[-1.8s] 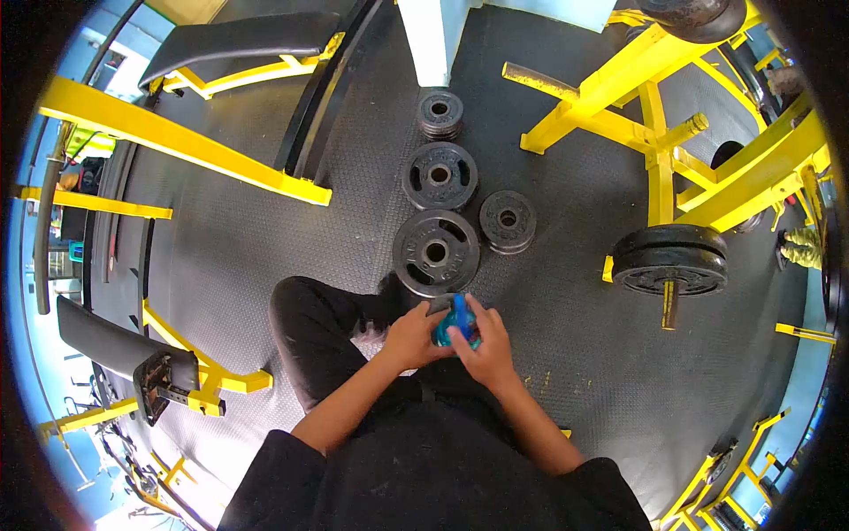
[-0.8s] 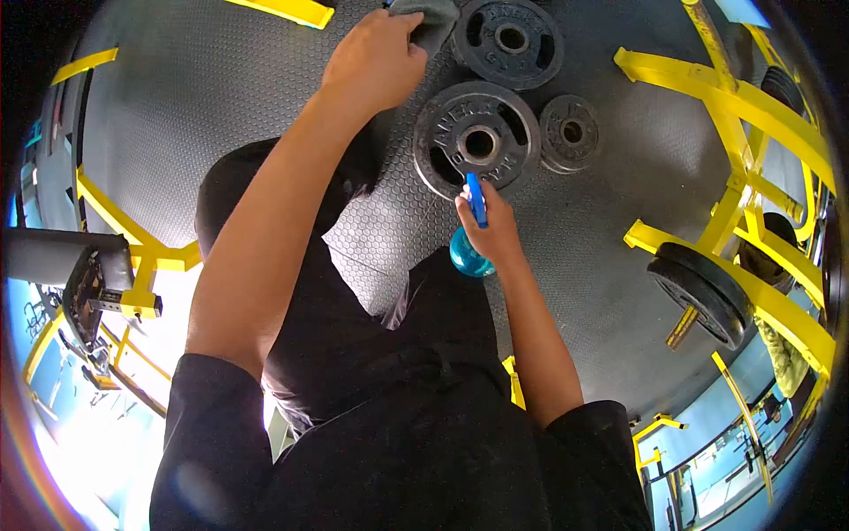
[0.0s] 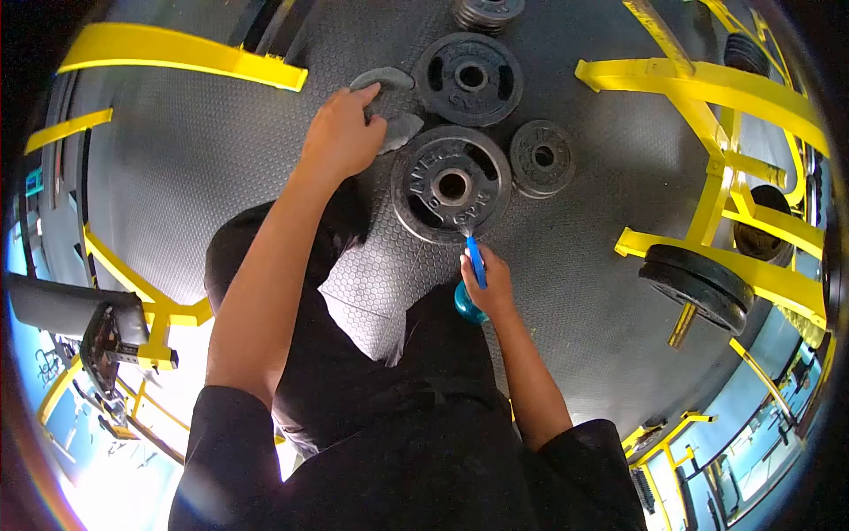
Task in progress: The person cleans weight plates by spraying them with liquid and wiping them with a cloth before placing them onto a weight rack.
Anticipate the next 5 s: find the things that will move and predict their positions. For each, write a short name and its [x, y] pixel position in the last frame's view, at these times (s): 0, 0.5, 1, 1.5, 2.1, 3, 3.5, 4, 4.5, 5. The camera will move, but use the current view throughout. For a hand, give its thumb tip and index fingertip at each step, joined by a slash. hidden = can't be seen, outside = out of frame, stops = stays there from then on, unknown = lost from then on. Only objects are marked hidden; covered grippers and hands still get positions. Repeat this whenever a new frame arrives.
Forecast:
teal spray bottle with blue trigger: [471, 292] [487, 298] [460, 282] [512, 266] [521, 235] stops
gray and blue cleaning cloth: [387, 106] [407, 113] [411, 110] [407, 112] [409, 131] [482, 227] [502, 306] [456, 209] [467, 182] [453, 220]
left hand: [379, 117]/[374, 85] [392, 125]/[389, 92] [400, 122]/[394, 89] [390, 129]/[401, 83] [393, 164]/[390, 81] [445, 319]/[506, 265] [506, 388]/[543, 345] [416, 199]/[385, 163] [411, 201]/[385, 161] [404, 185]/[382, 165]
right hand: [463, 260]/[472, 248] [477, 271]/[483, 259] [442, 255]/[446, 241] [506, 259]/[528, 248] [503, 247]/[530, 236] [484, 266]/[476, 237] [491, 281]/[507, 247] [423, 226]/[455, 204] [437, 185]/[444, 147] [421, 237]/[441, 216]

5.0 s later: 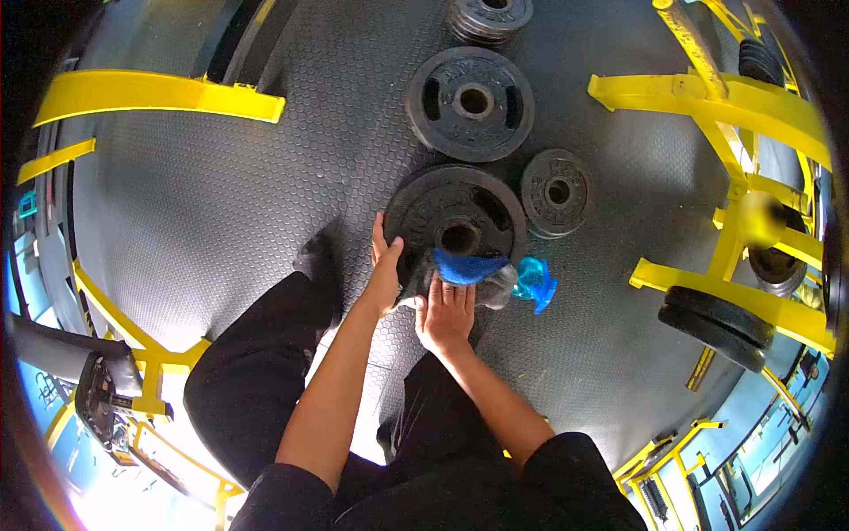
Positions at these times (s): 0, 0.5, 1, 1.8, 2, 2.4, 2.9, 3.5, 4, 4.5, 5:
gray and blue cleaning cloth: [459, 276] [456, 249] [463, 272] [443, 238] [445, 263] [517, 271] [454, 180] [512, 229] [505, 198] [441, 250] [535, 255]
left hand: [400, 240]/[373, 213] [362, 229]/[384, 213] unknown
right hand: [422, 297]/[445, 272] [402, 248]/[417, 199] [477, 258]/[524, 248] [386, 271]/[396, 231] [408, 312]/[407, 276] [503, 301]/[522, 278] [407, 209]/[396, 180] [496, 229]/[529, 225] [448, 166]/[454, 168] [419, 315]/[416, 302] [510, 305]/[517, 297]

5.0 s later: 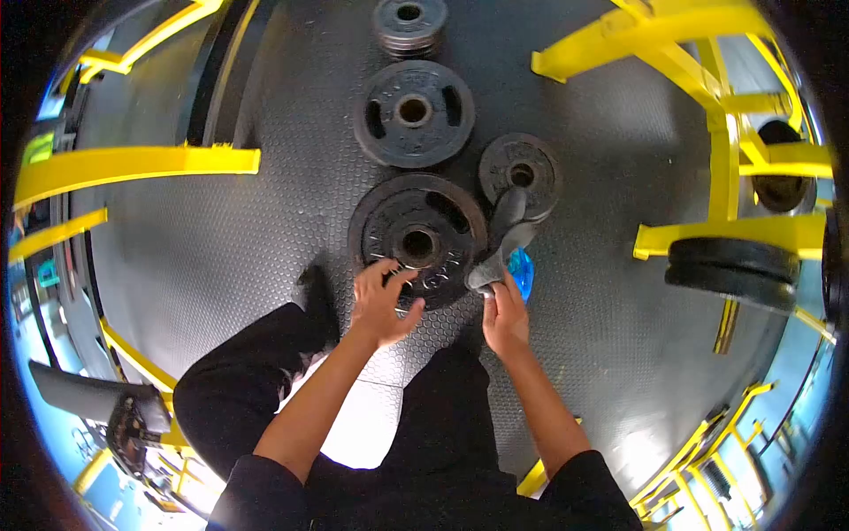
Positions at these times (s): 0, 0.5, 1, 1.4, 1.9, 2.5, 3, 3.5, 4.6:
teal spray bottle with blue trigger: [521, 272] [521, 272] [521, 272] [521, 272] [521, 272] [521, 272] [521, 272] [481, 332] [529, 294]
gray and blue cleaning cloth: [501, 242] [465, 320] [465, 320] [465, 320] [465, 320] [465, 320] [465, 320] [465, 320] [479, 319]
large black weight plate with grip slots: [418, 243] [416, 244] [414, 247] [402, 273] [403, 232] [419, 240] [423, 256] stops
left hand: [417, 302]/[407, 270] [407, 314]/[404, 284] [389, 311]/[391, 295] [342, 327]/[345, 286] [349, 250]/[350, 223] [377, 208]/[376, 178] [388, 219]/[388, 186] [382, 306]/[361, 293] [479, 336]/[466, 321]
right hand: [487, 298]/[492, 289] [483, 298]/[485, 266] [475, 249]/[463, 229] [479, 308]/[459, 261] [445, 247]/[464, 209] [464, 212]/[489, 207] [532, 309]/[571, 293] [477, 317]/[489, 286] [520, 293]/[549, 278]

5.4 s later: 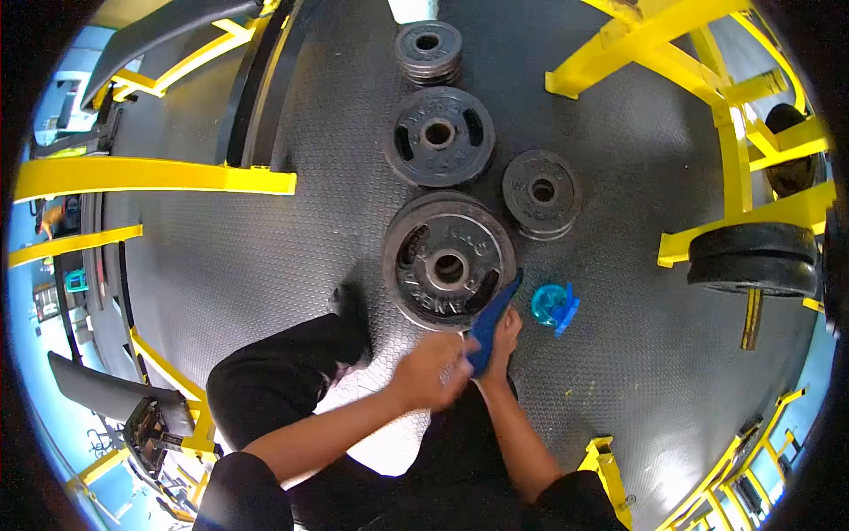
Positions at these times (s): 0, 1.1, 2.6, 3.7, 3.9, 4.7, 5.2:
gray and blue cleaning cloth: [491, 325] [453, 264] [464, 263] [526, 285] stops
left hand: [465, 366]/[473, 345] [383, 256]/[387, 242] [381, 263]/[394, 247] [406, 255]/[381, 238] [403, 254]/[381, 240] [403, 260]/[385, 239] [403, 246]/[399, 222]
right hand: [473, 323]/[505, 301] [424, 316]/[415, 284] [432, 220]/[468, 188] [491, 348]/[503, 323] [482, 292]/[512, 280] [493, 286]/[519, 278] [485, 300]/[510, 294]

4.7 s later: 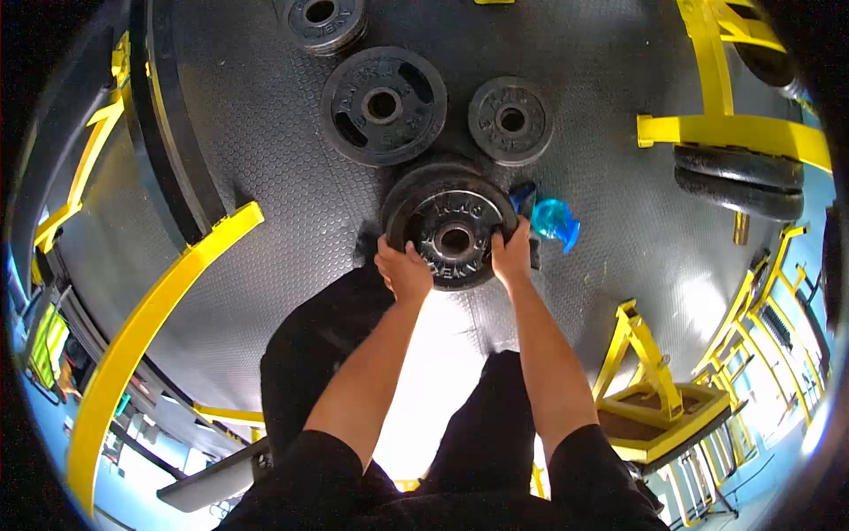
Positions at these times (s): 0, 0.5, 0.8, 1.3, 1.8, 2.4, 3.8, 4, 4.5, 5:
large black weight plate with grip slots: [454, 238] [451, 246] [457, 335] hidden hidden hidden hidden hidden hidden hidden
left hand: [406, 244]/[381, 233] [403, 238]/[387, 217] [392, 307]/[371, 281] unknown
right hand: [497, 233]/[517, 215] [497, 255]/[516, 238] [518, 362]/[548, 334] unknown

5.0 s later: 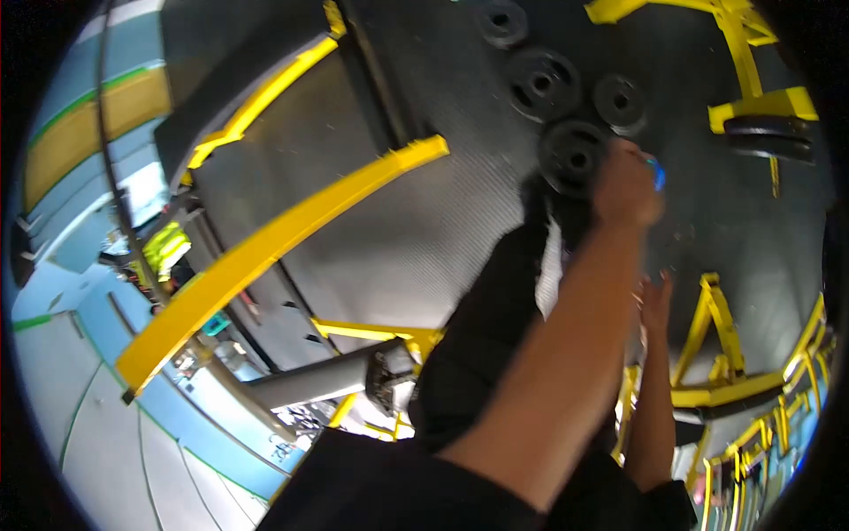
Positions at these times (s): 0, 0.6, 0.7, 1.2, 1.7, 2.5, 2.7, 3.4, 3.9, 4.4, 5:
teal spray bottle with blue trigger: [655, 174] [655, 174] [655, 174] [649, 179] [620, 212] [605, 218] [604, 220] [596, 216] [601, 228] [613, 216] [616, 219]
left hand: [610, 159]/[599, 147] [525, 196]/[517, 191] [535, 186]/[528, 182] [578, 177]/[574, 155] [623, 216]/[614, 181] [564, 168]/[551, 163] [541, 158]/[527, 150] [531, 147]/[515, 139] unknown
right hand: [645, 280]/[657, 269] [640, 232]/[660, 225] [642, 227]/[661, 220] [657, 181]/[675, 176] [625, 213]/[631, 197] [595, 205]/[598, 187] [592, 203]/[593, 195] [587, 195]/[590, 193] [594, 211]/[597, 207] [609, 207]/[609, 192] [614, 214]/[615, 198]

